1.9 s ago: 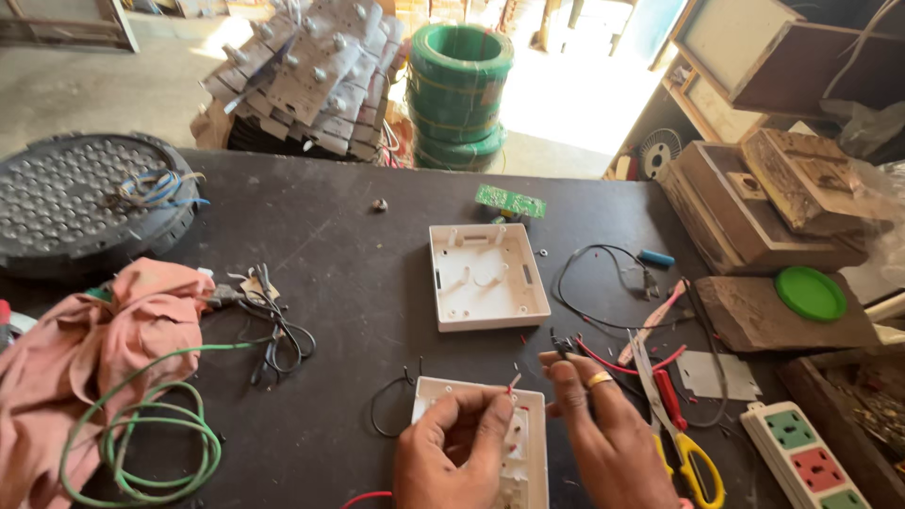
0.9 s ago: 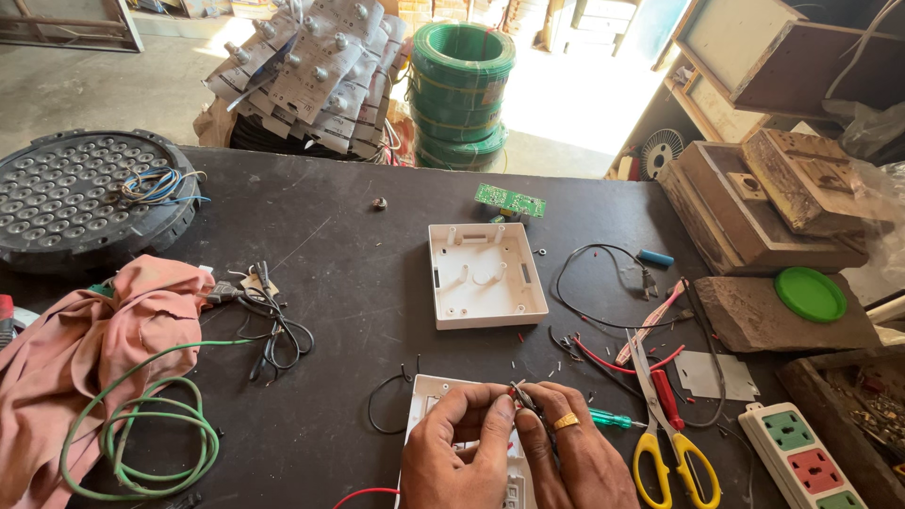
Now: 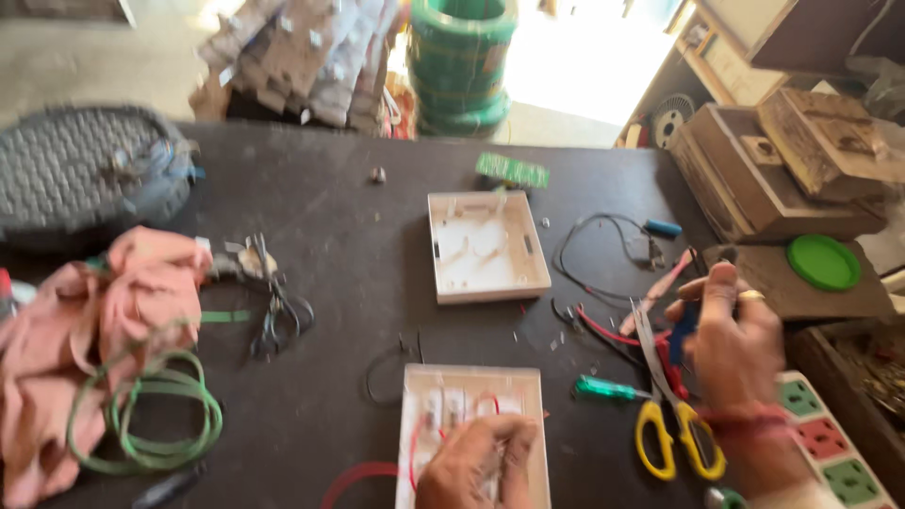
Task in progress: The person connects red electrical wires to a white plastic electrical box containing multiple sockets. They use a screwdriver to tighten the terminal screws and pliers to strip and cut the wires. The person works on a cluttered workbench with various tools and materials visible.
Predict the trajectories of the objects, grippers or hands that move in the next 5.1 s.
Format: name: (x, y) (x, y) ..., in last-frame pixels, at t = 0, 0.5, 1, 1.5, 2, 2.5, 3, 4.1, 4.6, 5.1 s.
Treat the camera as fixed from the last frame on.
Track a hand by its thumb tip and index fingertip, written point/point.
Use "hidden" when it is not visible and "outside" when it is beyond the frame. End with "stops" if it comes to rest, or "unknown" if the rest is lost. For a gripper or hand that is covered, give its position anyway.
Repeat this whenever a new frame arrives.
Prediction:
blue-handled wire stripper pliers: (689, 322) (596, 347) (572, 365) (536, 380) (576, 340) (586, 338) (594, 336) (586, 363) (588, 360) (594, 354)
coil of red wire: (356, 478) (363, 488) (368, 496) (372, 502) (317, 444) (286, 376) (294, 393) (279, 397) (308, 386) (314, 377)
short red lead wire: (534, 417) (478, 385) (489, 406) stops
left hand: (533, 409)/(532, 411) (508, 369)/(502, 359) (498, 360)/(492, 351) outside/(314, 471) (257, 364)/(248, 367) (257, 368)/(225, 356) (266, 434)/(246, 398) (284, 472)/(267, 437) (279, 441)/(266, 417) (291, 435)/(273, 403)
right hand: (625, 310)/(609, 306) (579, 344)/(571, 350) (551, 368)/(577, 344) (512, 387)/(533, 381) (554, 343)/(574, 333) unknown

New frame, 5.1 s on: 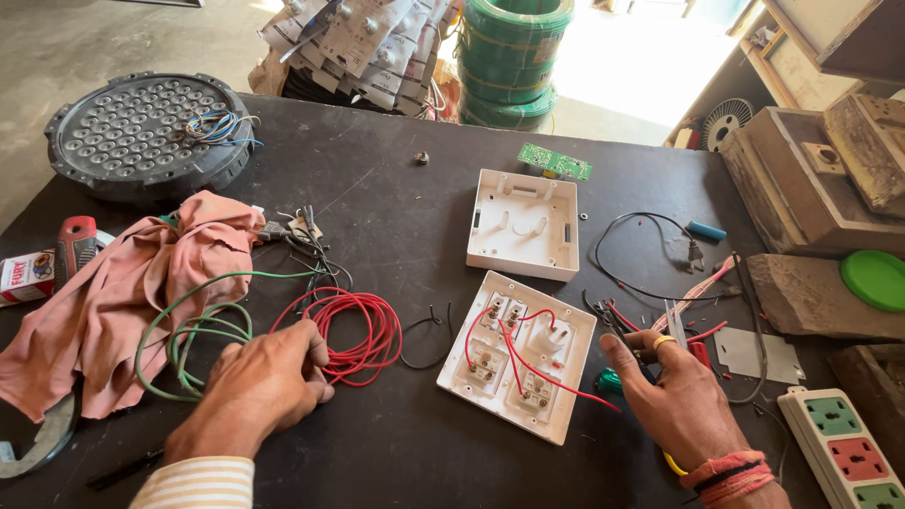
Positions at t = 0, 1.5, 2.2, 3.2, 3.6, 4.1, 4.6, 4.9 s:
blue-handled wire stripper pliers: (629, 346) (555, 371) (562, 351) (622, 326) (576, 350) (572, 346) (748, 317) (692, 316)
coil of red wire: (353, 336) (373, 344) (379, 339) (405, 353) (405, 360) (410, 358) (415, 361) (410, 346)
left hand: (328, 391)/(314, 360) (524, 384)/(527, 357) (535, 370)/(540, 351) (540, 355)/(538, 329) (550, 362)/(551, 337) (548, 351)/(547, 337) (591, 400)/(588, 378) (545, 353)/(539, 335)
right hand: (610, 343)/(630, 351) (548, 376)/(550, 348) (558, 364)/(560, 360) (621, 335)/(608, 333) (576, 357)/(568, 335) (572, 356)/(577, 348) (816, 278)/(760, 301) (718, 292)/(671, 310)

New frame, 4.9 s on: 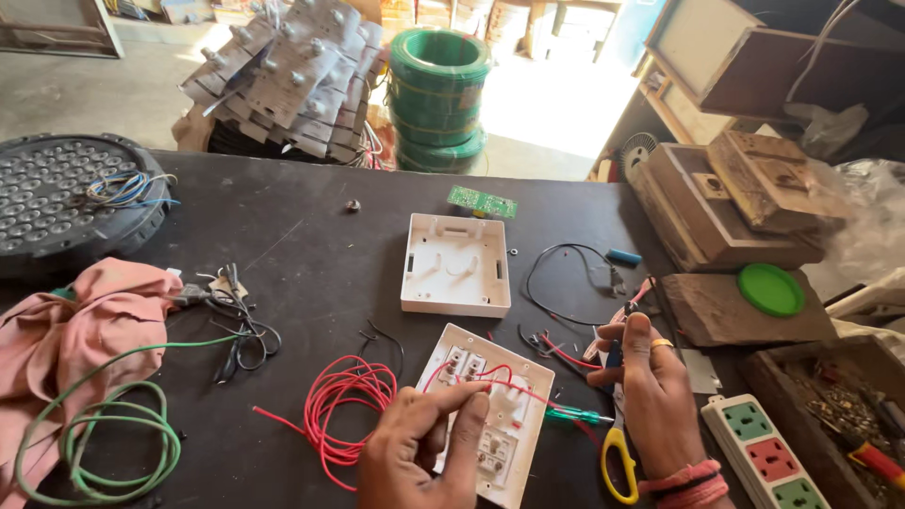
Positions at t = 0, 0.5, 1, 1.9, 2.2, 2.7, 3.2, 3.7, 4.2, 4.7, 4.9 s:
blue-handled wire stripper pliers: (617, 349) (620, 374) (626, 410) stops
short red lead wire: (544, 399) (544, 399) (561, 418) (488, 388) (482, 401) (491, 404) (481, 436) (499, 466) (495, 465) (503, 459) (501, 450)
left hand: (485, 401)/(479, 382) (484, 396)/(479, 380) (483, 394)/(474, 378) (469, 393)/(470, 373) (475, 399)/(476, 375) (479, 392)/(474, 369) (483, 388)/(471, 376) (489, 409)/(484, 389) (484, 411)/(479, 391) (484, 411)/(487, 386) (475, 392)/(480, 373)
right hand: (641, 322)/(605, 341) (607, 362)/(632, 381) (573, 441)/(561, 446) (535, 395)/(536, 378) (499, 419)/(503, 399) (496, 427)/(497, 405) (503, 427)/(502, 403) (510, 418)/(506, 391) (498, 418)/(500, 404) (519, 396)/(509, 404) (517, 384)/(507, 401)

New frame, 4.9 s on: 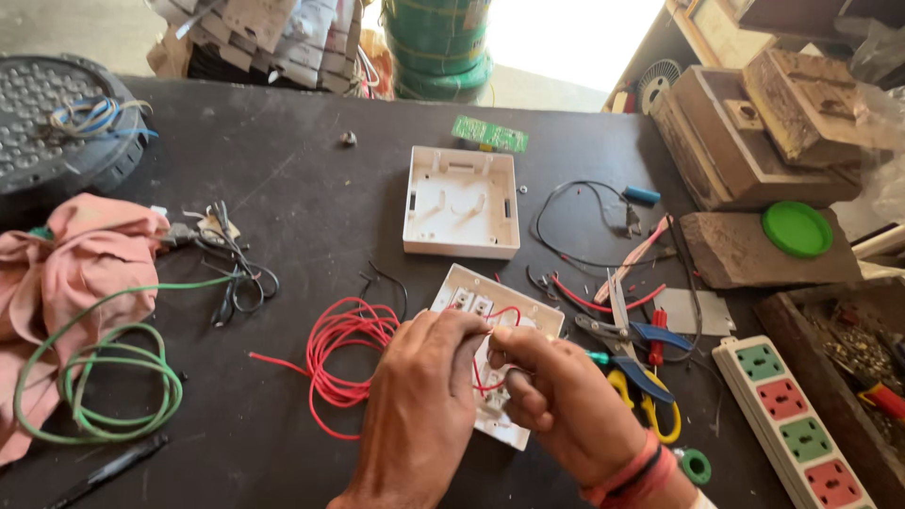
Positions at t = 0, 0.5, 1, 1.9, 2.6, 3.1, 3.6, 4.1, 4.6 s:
coil of red wire: (351, 353) (346, 375) (337, 365) (335, 359) (334, 358) (337, 362) (338, 367) (350, 363) (356, 364)
short red lead wire: (486, 387) (489, 391) (488, 372) (485, 371) (476, 377) (478, 385) (489, 380) (461, 333) (469, 361)
left hand: (468, 345)/(474, 325) (457, 333)/(460, 325) (466, 300)/(467, 296) (462, 309)/(476, 295) (458, 313)/(469, 303) (464, 324)/(471, 311) (464, 309)/(461, 305) (483, 328)/(476, 328) (501, 347)/(502, 333)
right hand: (511, 337)/(501, 354) (496, 343)/(494, 310) (501, 321)/(499, 293) (512, 324)/(501, 320) (499, 323)/(483, 325) (490, 333)/(494, 323) (522, 336)/(514, 339) (528, 353)/(516, 340) (525, 347)/(521, 350)

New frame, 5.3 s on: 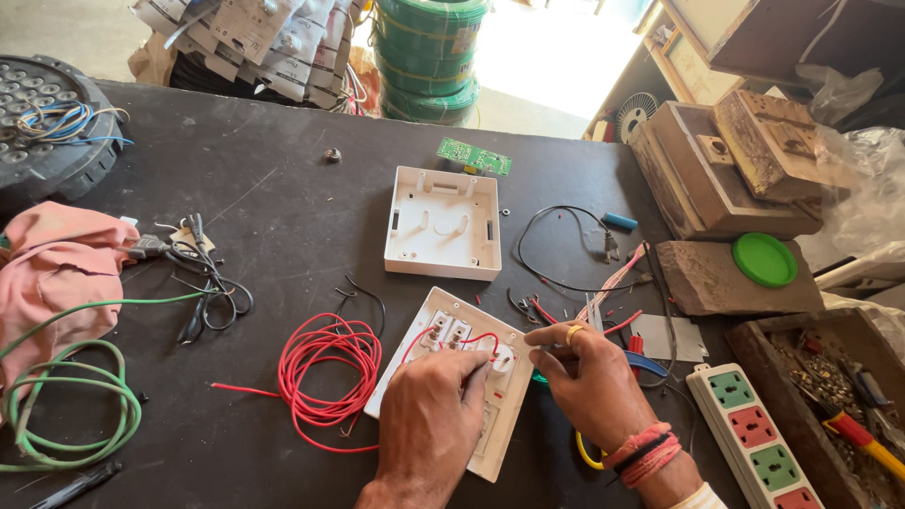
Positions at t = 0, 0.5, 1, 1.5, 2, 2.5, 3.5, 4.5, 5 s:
short red lead wire: (488, 358) hidden hidden hidden hidden hidden (456, 362) hidden hidden
left hand: (487, 369)/(484, 358) (484, 364)/(480, 349) (473, 369)/(479, 357) (479, 367)/(478, 354) (476, 366)/(474, 351) (471, 375)/(469, 353) (475, 354)/(465, 347) (458, 382)/(463, 350) (479, 367)/(474, 350)
right hand: (535, 355)/(531, 343) (532, 360)/(524, 350) (532, 360)/(523, 352) (512, 369)/(504, 349) (507, 371)/(501, 352) (501, 375)/(496, 353) (510, 359)/(503, 349) (508, 361)/(502, 344) (499, 357)/(502, 360)

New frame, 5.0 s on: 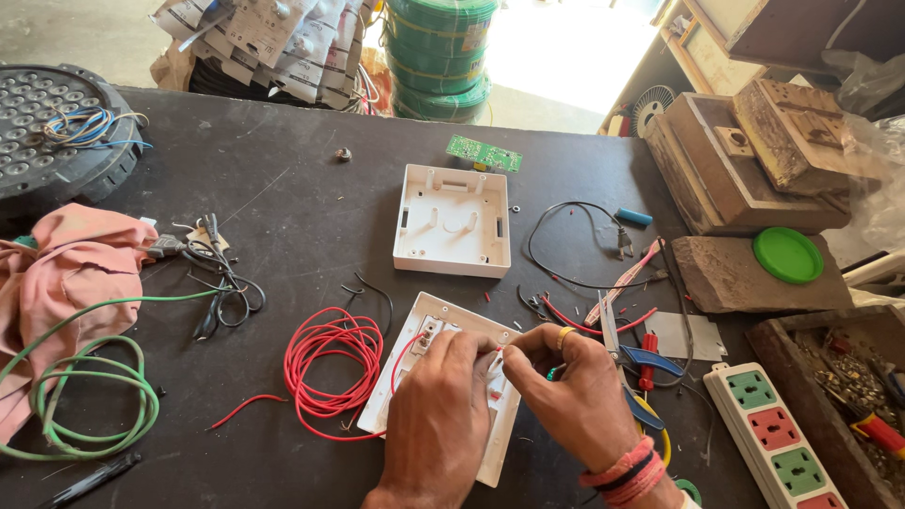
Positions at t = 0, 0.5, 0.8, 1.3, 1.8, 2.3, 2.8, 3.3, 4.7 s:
green tester screwdriver: (556, 375) (556, 375) (556, 375) (556, 375) (556, 375) (556, 375) (556, 375) (571, 374) (671, 334)
left hand: (487, 363)/(482, 346) (475, 375)/(478, 348) (476, 391)/(482, 356) (481, 395)/(485, 371) (486, 392)/(492, 373) (500, 383)/(497, 361) (495, 364)/(486, 340) stops
right hand: (507, 353)/(512, 356) (533, 348)/(530, 333) (523, 352)/(525, 336) (520, 354)/(524, 338) (519, 352)/(525, 337) (520, 350)/(526, 333) (534, 346)/(534, 329) (565, 382)/(568, 357) (641, 338)/(661, 329)

